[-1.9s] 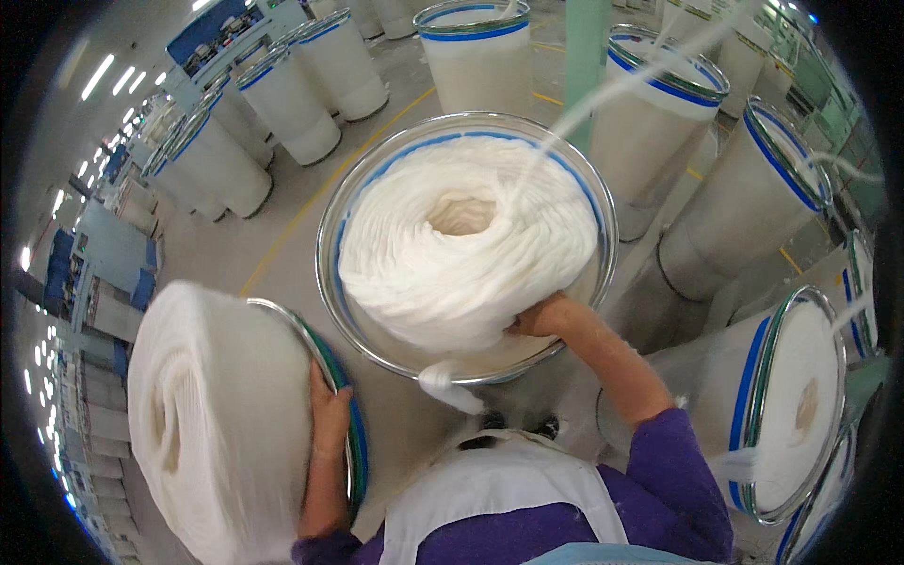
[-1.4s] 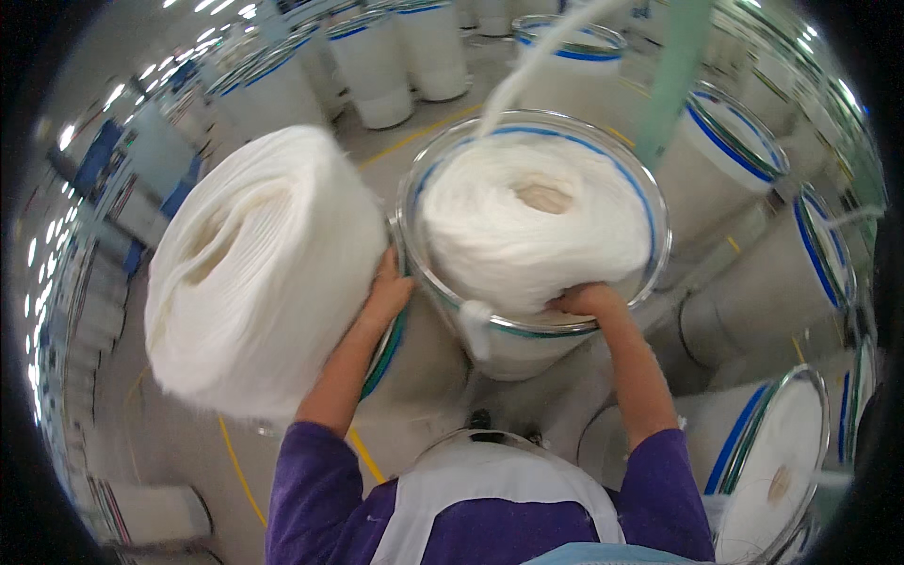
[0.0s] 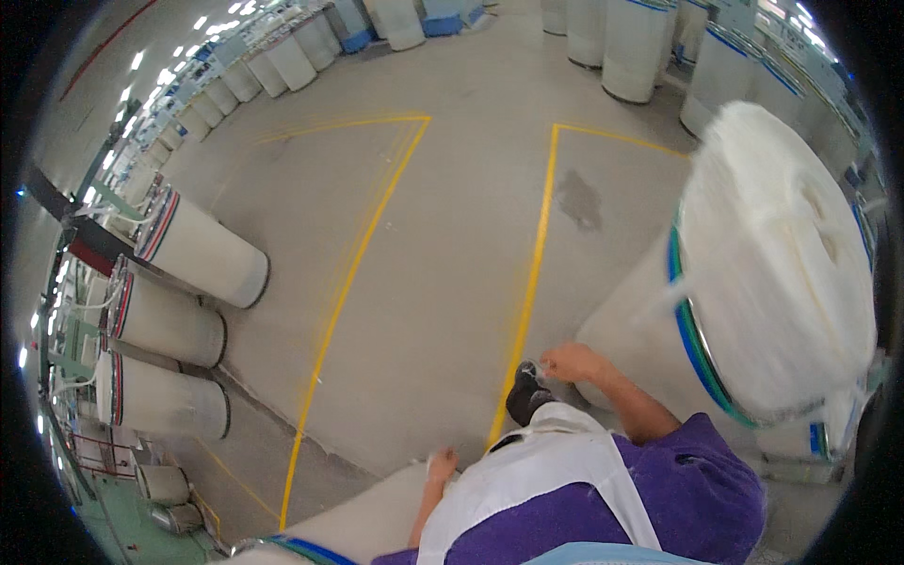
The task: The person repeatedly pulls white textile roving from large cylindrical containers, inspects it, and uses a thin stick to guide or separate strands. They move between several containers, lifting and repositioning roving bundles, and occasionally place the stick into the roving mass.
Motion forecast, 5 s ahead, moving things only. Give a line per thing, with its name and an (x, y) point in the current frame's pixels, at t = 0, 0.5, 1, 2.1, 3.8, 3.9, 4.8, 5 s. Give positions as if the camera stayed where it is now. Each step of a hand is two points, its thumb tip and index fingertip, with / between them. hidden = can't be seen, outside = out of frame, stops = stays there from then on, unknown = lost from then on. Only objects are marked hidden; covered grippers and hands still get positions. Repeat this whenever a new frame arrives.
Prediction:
left hand: (457, 453)/(454, 449) (407, 318)/(407, 323) (464, 178)/(461, 185) (676, 130)/(673, 130) (848, 219)/(846, 215) (849, 217)/(846, 214) (854, 207)/(853, 206) (854, 206)/(853, 206)
right hand: (547, 375)/(546, 364) (518, 242)/(518, 241) (624, 221)/(626, 225) (731, 237)/(729, 243) (810, 235)/(809, 242) (813, 235)/(812, 242) (842, 209)/(842, 211) (844, 213)/(844, 215)

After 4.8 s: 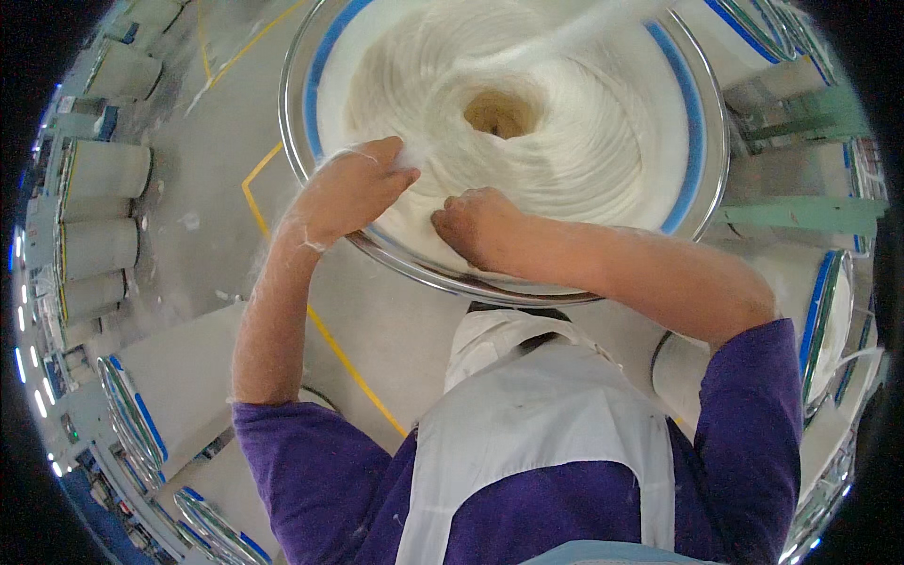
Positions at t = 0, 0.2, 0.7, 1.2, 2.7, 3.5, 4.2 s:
blue-banded can partly filled with roving: (501, 141) (505, 143) (507, 117) (501, 106) (646, 126) (727, 144) (724, 144)
white roving end: hidden hidden (577, 356) (755, 240) stops
left hand: (411, 175)/(384, 174) (413, 178)/(386, 174) (415, 223)/(400, 204) (405, 263)/(389, 215) (542, 137)/(558, 95) (723, 152)/(707, 129) (697, 77)/(678, 74)
right hand: (468, 245)/(465, 238) (481, 229)/(485, 224) (590, 437)/(570, 406) (616, 277)/(627, 249) (663, 281)/(686, 278) (774, 276)/(790, 258) (709, 123)/(703, 136)

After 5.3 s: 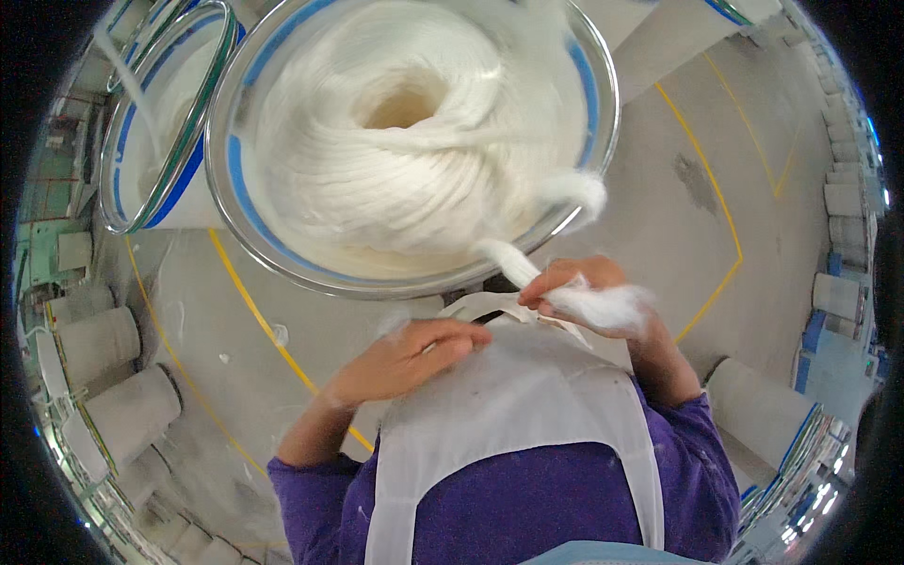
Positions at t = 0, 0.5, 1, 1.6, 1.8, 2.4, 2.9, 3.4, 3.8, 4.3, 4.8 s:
white roving end: (579, 194) (579, 194) (579, 194) (589, 249) (584, 244) (601, 269) (637, 274) (605, 282) (641, 280) (606, 260) (620, 280)
white roving end: (558, 290) (517, 275) (494, 284) (490, 276) (490, 276) (490, 276) (492, 271) (512, 278) (495, 261) (514, 259) (505, 261)
left hand: (469, 346)/(484, 335) (513, 265)/(515, 252) (507, 279)/(491, 263) (539, 327)/(527, 314) (568, 272)/(572, 258) (580, 316)/(579, 316) (488, 302)/(486, 287) (534, 296)/(531, 270) (510, 273)/(515, 247) (529, 276)/(523, 233) (530, 276)/(513, 235)
right hand: (540, 311)/(527, 298) (569, 317)/(552, 303) (543, 301)/(541, 285) (564, 272)/(553, 274) (581, 299)/(572, 300) (597, 301)/(579, 305) (595, 253)/(584, 268) (551, 288)/(550, 270) (591, 266)/(575, 253) (548, 284)/(552, 287) (609, 342)/(604, 325)

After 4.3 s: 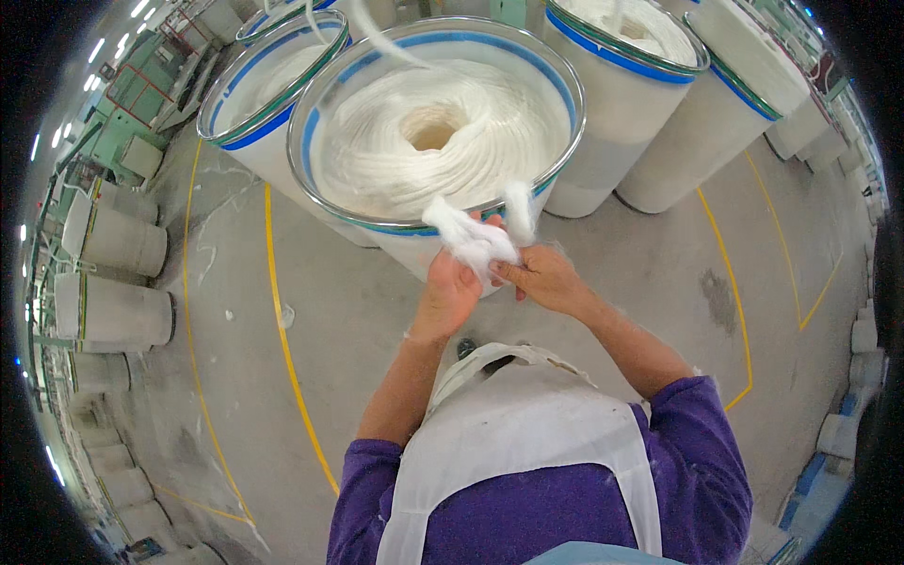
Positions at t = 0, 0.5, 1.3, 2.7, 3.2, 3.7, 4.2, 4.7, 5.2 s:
thin wooden stick: hidden hidden (534, 281) (542, 230) (546, 220) (533, 210) (533, 204) (539, 207) (600, 263)
white roving end: (518, 219) (521, 228) (513, 224) (504, 213) (505, 196) (488, 190) (495, 195) (496, 200) (454, 242)
white roving end: (466, 237) (460, 240) (456, 243) (439, 226) (449, 207) (452, 199) (456, 192) (458, 200) (394, 238)
left hand: (466, 241)/(476, 215) (471, 248)/(470, 217) (454, 241)/(469, 217) (459, 215)/(460, 196) (446, 186)/(452, 165) (424, 157)/(431, 148) (424, 151)/(427, 157) (392, 166)/(405, 166) (383, 265)/(402, 259)
right hand: (490, 268)/(502, 286) (553, 369)/(554, 355) (534, 307)/(534, 289) (579, 244)/(593, 240) (564, 229)/(578, 226) (546, 222)/(557, 220) (551, 212)/(560, 217) (576, 218)/(579, 216) (641, 278)/(641, 282)

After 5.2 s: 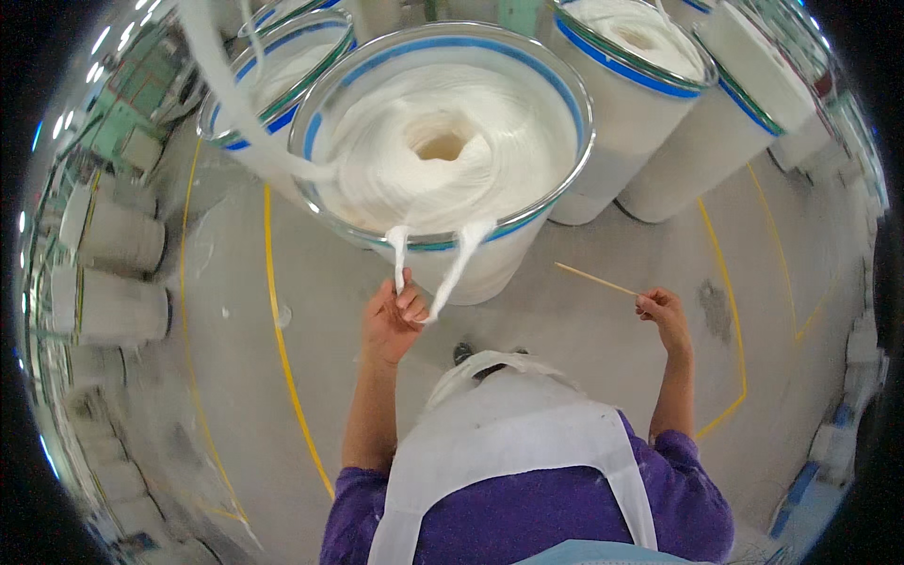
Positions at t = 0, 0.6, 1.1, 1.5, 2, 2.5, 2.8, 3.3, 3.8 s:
blue-banded can filled to the rim with roving: (629, 96) (629, 96) (629, 96) (632, 67) (624, 55) (602, 49) (580, 45) (582, 37) (582, 37)
thin wooden stick: (600, 281) (681, 312) (765, 274) (792, 195) (826, 147) hidden hidden hidden (811, 84)
white roving end: (459, 266) (406, 273) (388, 296) hidden hidden hidden hidden hidden hidden
white roving end: (400, 261) (364, 270) (355, 278) hidden hidden hidden hidden hidden hidden
long white roving strand: hidden hidden (783, 57) (783, 57) (783, 57) (772, 56) (773, 58) (804, 68) (770, 48)
left hand: (385, 281)/(405, 277) (361, 282)/(379, 271) (575, 239)/(575, 245) (624, 81)/(595, 77) (605, 58)/(579, 55) (584, 55)/(556, 49) (543, 36)/(517, 30) (568, 47)/(554, 50) (660, 111)/(658, 114)
right hand: (640, 297)/(640, 301) (705, 334)/(702, 338) (773, 261)/(771, 262) (790, 178)/(789, 180) (822, 120)/(819, 123) (780, 59)/(776, 53) (801, 76)/(801, 72) (827, 106)/(827, 101) (793, 51)/(791, 53)

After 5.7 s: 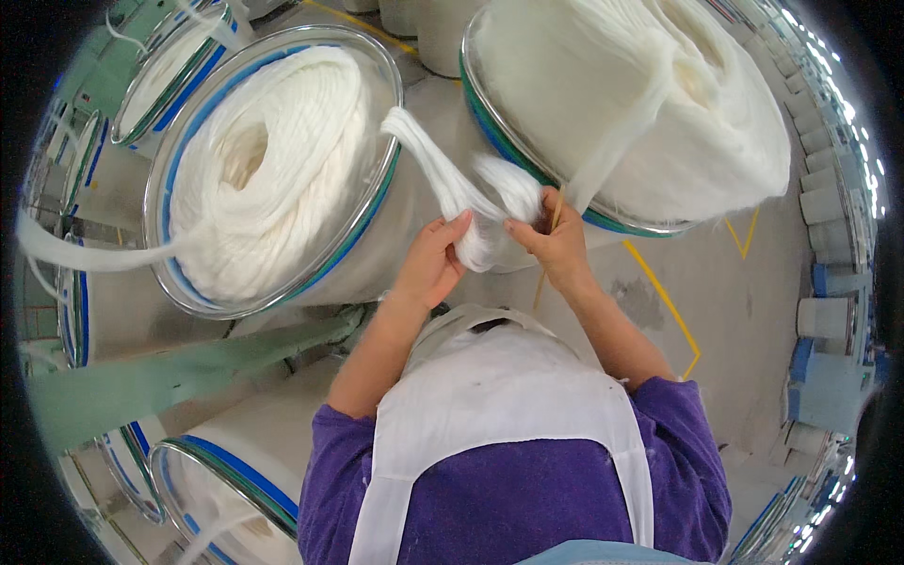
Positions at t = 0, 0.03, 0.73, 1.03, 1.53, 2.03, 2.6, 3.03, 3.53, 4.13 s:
thin wooden stick: (548, 247) (550, 246) (559, 278) (610, 280) (536, 249) (546, 217) (557, 221) (559, 223) (559, 229) (562, 241)
long white roving strand: (586, 177) (586, 175) (583, 182) (581, 175) (592, 168) (596, 167) (595, 165) (594, 167) (598, 159) (596, 160)
short white roving tail: (445, 184) (445, 183) (450, 175) (445, 170) (447, 171) (434, 168) (441, 164) (433, 168) (426, 166) (407, 168)
left hand: (465, 218)/(477, 210) (464, 215)/(477, 208) (475, 210)/(483, 181) (466, 204)/(466, 173) (459, 199)/(477, 175) (476, 195)/(473, 180) (473, 193)/(467, 172) (464, 195)/(464, 175) (458, 187)/(464, 163) (433, 159)/(443, 146)
right hand: (505, 224)/(517, 203) (507, 223)/(518, 203) (518, 255)/(523, 261) (643, 257)/(605, 252) (542, 291)/(542, 265) (629, 264)/(604, 240) (593, 245)/(603, 240) (595, 237)/(611, 234) (583, 244)/(598, 237) (574, 256)/(585, 248)

